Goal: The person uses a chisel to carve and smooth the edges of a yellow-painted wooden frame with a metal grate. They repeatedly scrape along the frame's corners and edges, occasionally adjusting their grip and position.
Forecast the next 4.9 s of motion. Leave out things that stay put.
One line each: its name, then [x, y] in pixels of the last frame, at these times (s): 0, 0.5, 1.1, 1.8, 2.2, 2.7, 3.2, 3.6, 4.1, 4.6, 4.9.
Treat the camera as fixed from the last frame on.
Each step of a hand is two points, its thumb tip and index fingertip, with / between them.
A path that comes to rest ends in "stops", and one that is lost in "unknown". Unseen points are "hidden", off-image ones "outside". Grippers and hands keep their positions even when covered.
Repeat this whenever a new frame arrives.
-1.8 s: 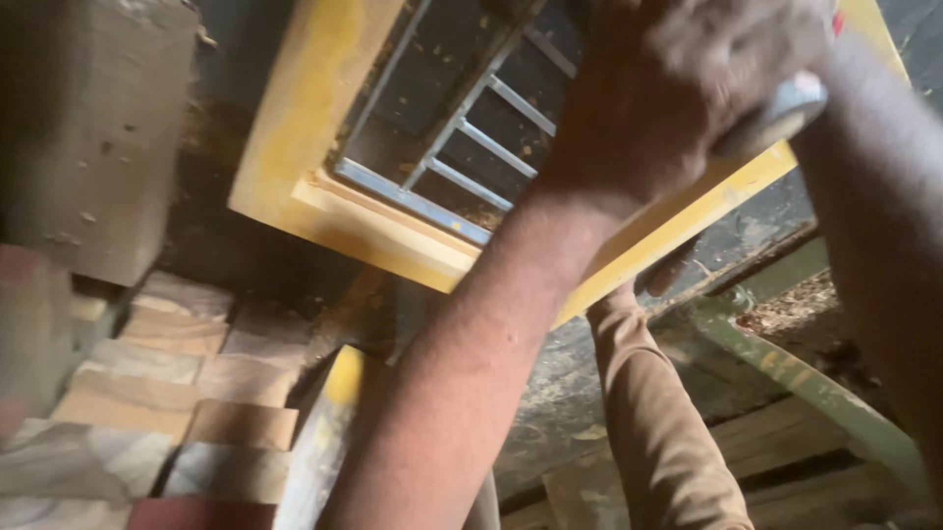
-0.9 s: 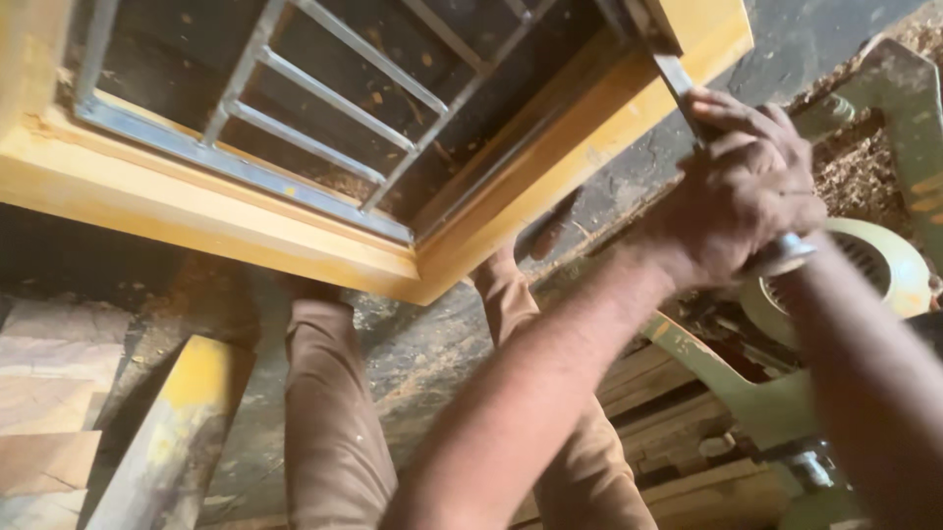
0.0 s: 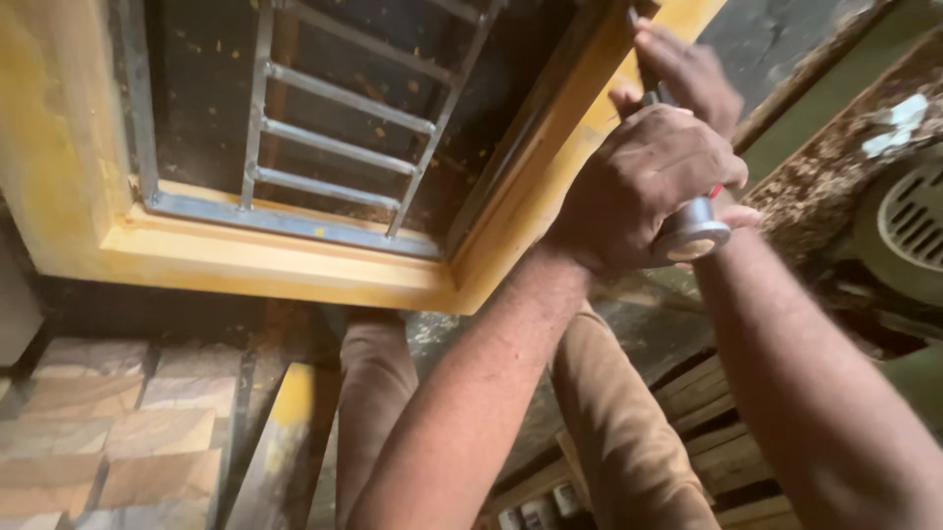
metal-handled chisel: [660, 125] [594, 189] [607, 173] [650, 124] [638, 130] [457, 346] hidden hidden hidden [607, 148] [624, 132]
yellow wooden frame with metal grate: [346, 88] [346, 88] [346, 88] [346, 88] [346, 88] [346, 88] [345, 148] [357, 151] [369, 157] [422, 144] [413, 146]
left hand: [727, 185]/[718, 192] [662, 232]/[653, 234] [677, 218]/[662, 213] [713, 178]/[692, 163] [716, 199]/[690, 179] [512, 362]/[495, 364] [294, 252]/[271, 258] [309, 234]/[268, 263] [280, 232]/[224, 226] unknown
right hand: [608, 95]/[638, 47] [562, 146]/[569, 111] [590, 138]/[580, 106] [621, 97]/[630, 51] [620, 102]/[617, 62] [448, 323]/[436, 297] [554, 174]/[557, 170] [566, 175]/[563, 165] [584, 194]/[550, 187] [571, 169]/[580, 171] [609, 152]/[659, 128]

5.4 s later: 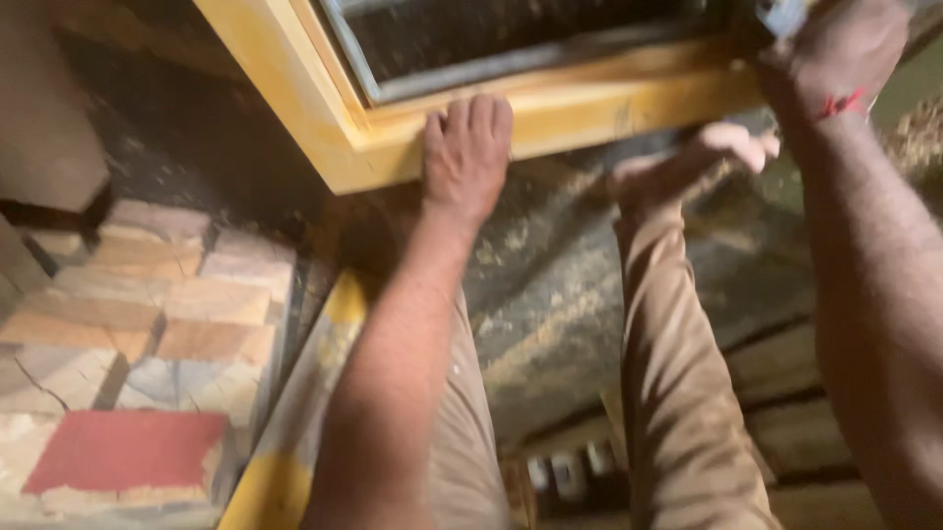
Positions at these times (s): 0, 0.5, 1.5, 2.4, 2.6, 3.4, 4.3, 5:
metal-handled chisel: [784, 18] [762, 16] [737, 38] [673, 178] [693, 275] [566, 294] [577, 308] [573, 287]
yellow wooden frame with metal grate: [508, 29] [512, 29] outside [410, 27] stops
left hand: [489, 130]/[492, 110] [444, 190]/[417, 135] [436, 159]/[443, 125] [353, 201]/[356, 161] [475, 217]/[483, 166] [585, 299]/[558, 291] [573, 277]/[585, 264] [599, 280]/[586, 246]
right hand: [766, 45]/[828, 12] [767, 60]/[833, 12] [721, 52]/[809, 8] [659, 211]/[683, 192] [686, 290]/[710, 269] [598, 329]/[585, 296] [600, 325]/[580, 310] [586, 326]/[573, 295]

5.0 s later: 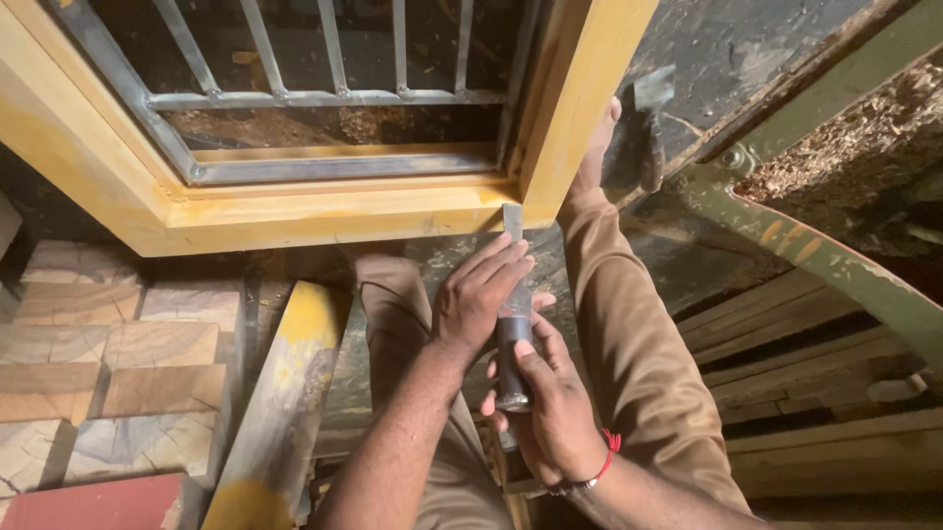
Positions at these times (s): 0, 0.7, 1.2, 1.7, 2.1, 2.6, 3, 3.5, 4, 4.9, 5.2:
metal-handled chisel: [514, 306] [513, 300] [533, 307] [521, 308] [525, 310] [513, 304] [501, 302] [537, 283] [533, 265] [656, 236] [659, 239]
left hand: [540, 294]/[526, 263] [533, 281]/[523, 258] [522, 292]/[535, 271] [532, 299]/[510, 255] [539, 296]/[530, 262] [510, 283]/[516, 256] [505, 276]/[515, 257] [521, 251]/[532, 238] [520, 235]/[529, 226] [662, 248]/[630, 206] [685, 268]/[619, 208]
right hand: [523, 350]/[514, 315] [523, 340]/[512, 308] [545, 352]/[530, 333] [510, 390]/[552, 326] [531, 345]/[526, 315] [516, 333]/[504, 316] [502, 329]/[491, 310] [551, 298]/[530, 293] [543, 281]/[525, 279] [697, 277]/[683, 210] [701, 268]/[688, 206]

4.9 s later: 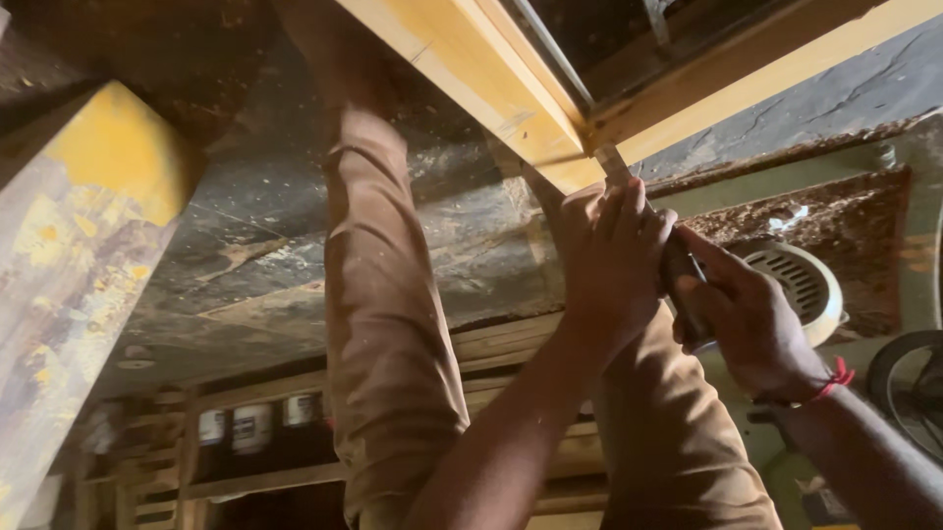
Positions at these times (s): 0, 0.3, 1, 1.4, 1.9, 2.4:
metal-handled chisel: [660, 243] [671, 246] [649, 238] [616, 231] [662, 238] [652, 244]
left hand: [662, 255]/[667, 208] [681, 276]/[674, 205] [654, 248]/[660, 202] [613, 223]/[621, 187] [658, 241]/[669, 210] [662, 246]/[657, 206]
right hand: [687, 286]/[677, 231] [706, 279]/[688, 230] [669, 276]/[665, 225] [623, 270]/[629, 218] [691, 289]/[683, 236] [672, 274]/[662, 230]

